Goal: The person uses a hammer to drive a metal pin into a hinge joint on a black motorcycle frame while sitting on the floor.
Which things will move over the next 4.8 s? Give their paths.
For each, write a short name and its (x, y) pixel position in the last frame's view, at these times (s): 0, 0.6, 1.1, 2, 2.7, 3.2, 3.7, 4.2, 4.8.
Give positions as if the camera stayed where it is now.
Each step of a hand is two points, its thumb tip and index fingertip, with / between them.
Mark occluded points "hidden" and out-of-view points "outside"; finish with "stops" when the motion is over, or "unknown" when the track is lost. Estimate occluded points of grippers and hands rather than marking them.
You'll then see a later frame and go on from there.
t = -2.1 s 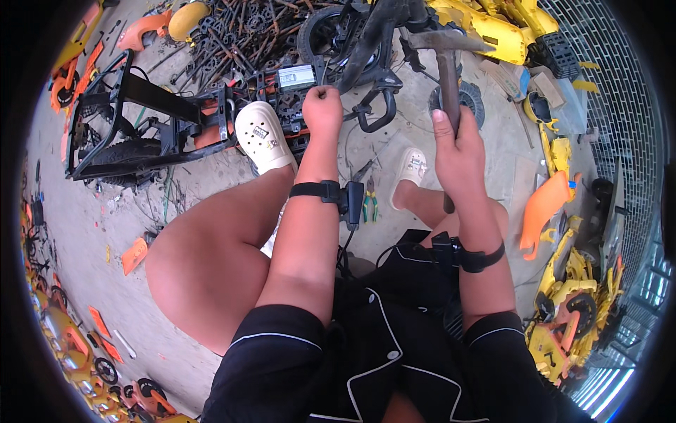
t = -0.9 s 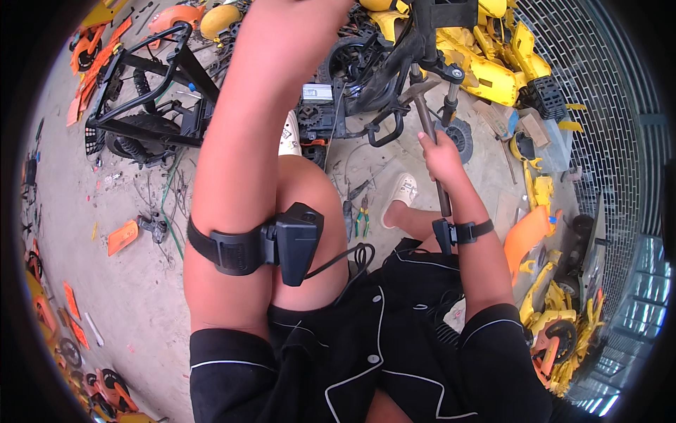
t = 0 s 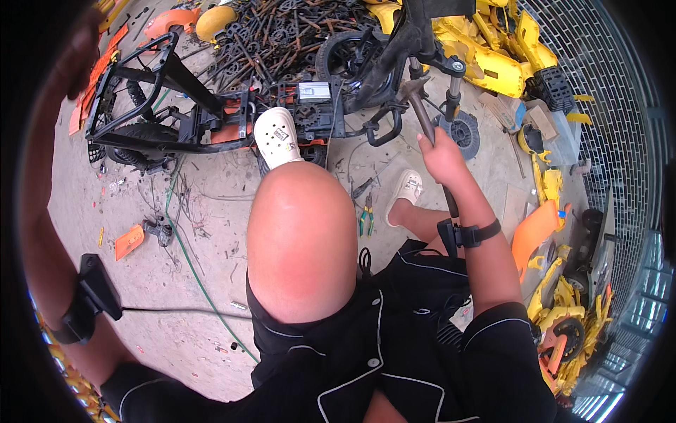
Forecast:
hammer with brown handle: (428, 129) (449, 137) (445, 137) (452, 132) (434, 140) (439, 145) (449, 130) (441, 119) (428, 112)
left hand: (93, 29)/(110, 25) (350, 90)/(356, 86) (312, 155)/(320, 158) (293, 162)/(306, 170) (294, 163)/(304, 171) stops
right hand: (419, 135)/(430, 143) (438, 142)/(447, 151) (436, 143)/(443, 150) (440, 141)/(447, 150) (422, 145)/(432, 151) (429, 150)/(440, 153) (436, 137)/(438, 148) (421, 122)/(430, 123) (412, 122)/(418, 118)

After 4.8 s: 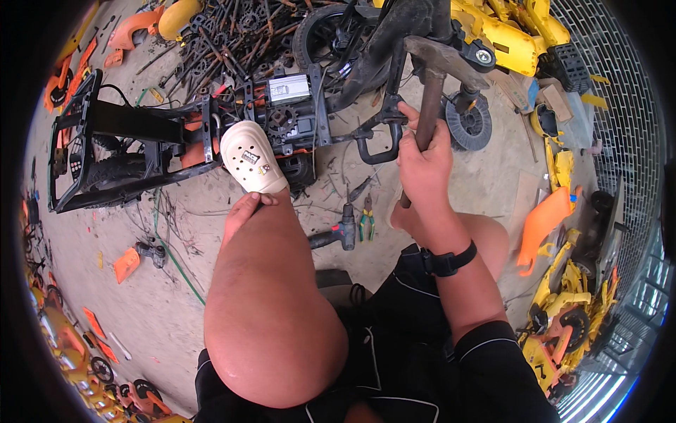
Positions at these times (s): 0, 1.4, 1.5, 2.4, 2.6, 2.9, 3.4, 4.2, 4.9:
hammer with brown handle: (429, 116) (480, 115) (496, 115) (491, 176) (504, 181) (502, 198) (469, 190) (449, 153) (455, 153)
right hand: (407, 131)/(415, 125) (475, 112)/(473, 108) (484, 112)/(481, 108) (506, 151)/(492, 160) (515, 169)/(500, 174) (513, 187)/(497, 192) (484, 174)/(464, 171) (440, 158)/(446, 157) (443, 159)/(450, 158)

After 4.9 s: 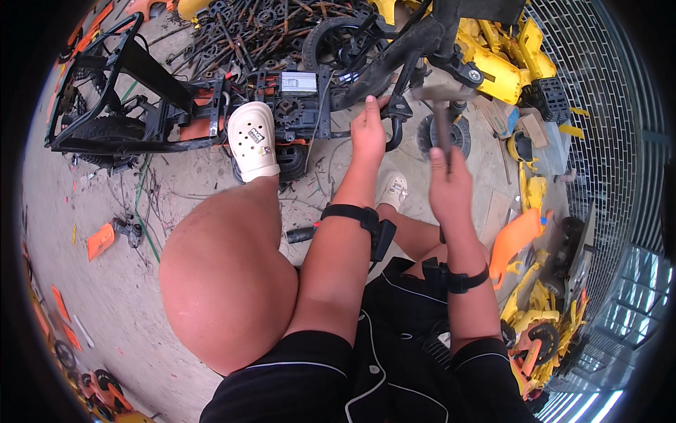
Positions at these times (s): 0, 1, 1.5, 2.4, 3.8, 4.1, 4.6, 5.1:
hammer with brown handle: (445, 146) (437, 142) (435, 149) (437, 143) (440, 139) (465, 129) (456, 138) (438, 142)
left hand: (369, 95)/(388, 99) (358, 97)/(386, 100) (362, 99)/(388, 101) (376, 97)/(385, 98) (395, 143)/(380, 104) stops
right hand: (436, 149)/(439, 151) (429, 143)/(439, 150) (424, 148)/(437, 159) (428, 145)/(437, 157) (431, 146)/(445, 156) (449, 134)/(457, 148) (443, 139)/(452, 154) (432, 145)/(441, 156)

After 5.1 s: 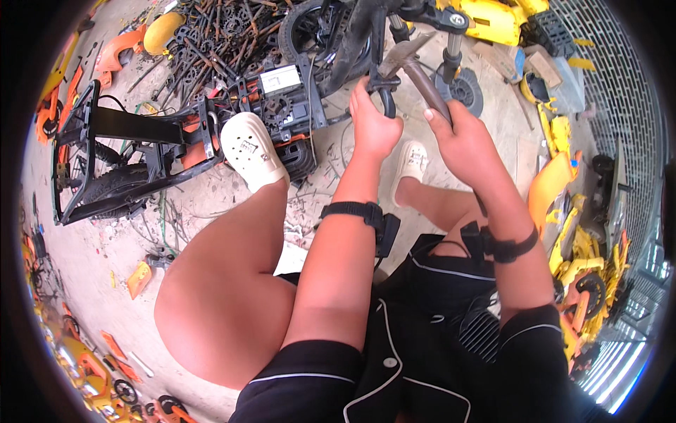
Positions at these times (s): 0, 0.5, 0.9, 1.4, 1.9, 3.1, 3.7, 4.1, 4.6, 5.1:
hammer with brown handle: (437, 104) (432, 102) (474, 83) (443, 100) (434, 99) (452, 93) (435, 97) (443, 101) (433, 111) (431, 116)
left hand: (395, 114)/(366, 76) (394, 113)/(364, 75) (391, 115)/(361, 77) (395, 114)/(367, 77) (395, 116)/(366, 79) (377, 70)/(365, 62) (366, 70)/(358, 74) (371, 72)/(363, 71) (370, 75)/(362, 71) (373, 78)/(365, 74)
right hand: (429, 109)/(444, 119) (421, 113)/(441, 126) (452, 95)/(467, 108) (432, 108)/(449, 119) (427, 111)/(446, 120) (439, 90)/(438, 99) (425, 96)/(423, 105) (432, 100)/(428, 108) (428, 117)/(432, 123) (425, 124)/(431, 128)

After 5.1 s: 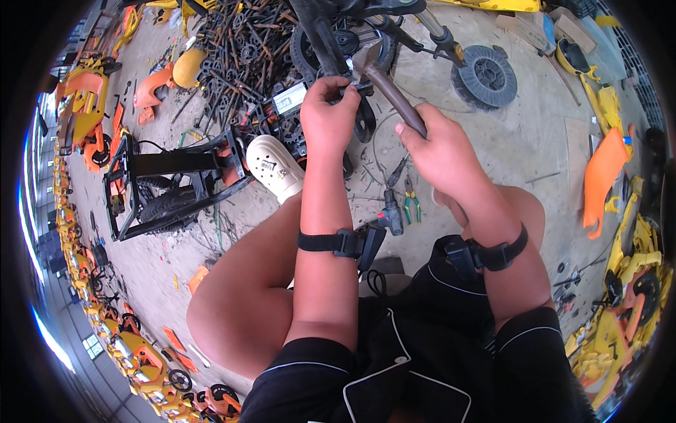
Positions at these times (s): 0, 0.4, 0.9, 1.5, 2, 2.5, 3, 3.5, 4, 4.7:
hammer with brown handle: (411, 116) (412, 115) (400, 114) (413, 92) (409, 100) (418, 105) (427, 106) (421, 95) (428, 94) (420, 96)
left hand: (352, 89)/(346, 86) (345, 88)/(338, 80) (352, 123)/(345, 101) (390, 119)/(345, 98) (391, 120)/(351, 97) stops
right hand: (402, 128)/(416, 129) (400, 126)/(414, 128) (401, 131)/(416, 129) (398, 114)/(419, 113) (406, 121)/(426, 111) (411, 121)/(429, 112) (413, 121)/(434, 116) (407, 116)/(429, 108) (411, 111)/(430, 113) (406, 117)/(427, 109)

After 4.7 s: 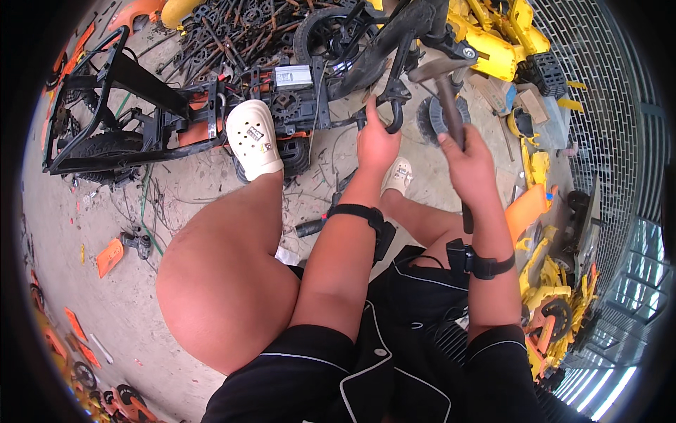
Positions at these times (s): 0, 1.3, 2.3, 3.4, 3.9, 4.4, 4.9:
hammer with brown handle: (454, 125) (450, 136) (452, 120) (451, 126) (493, 122) (497, 135) (500, 138)
small metal pin: hidden hidden (381, 78) (390, 84) (454, 111) (475, 130) (477, 134)
left hand: (396, 132)/(369, 98) (397, 142)/(372, 103) (386, 79)/(372, 76) (389, 84)/(381, 81) (452, 113)/(446, 109) (469, 132)/(469, 122) (472, 141)/(471, 132)
right hand: (442, 135)/(451, 135) (438, 139)/(440, 146) (443, 108)/(439, 114) (442, 120)/(436, 126) (468, 122)/(481, 117) (480, 135)/(489, 134) (478, 139)/(489, 139)

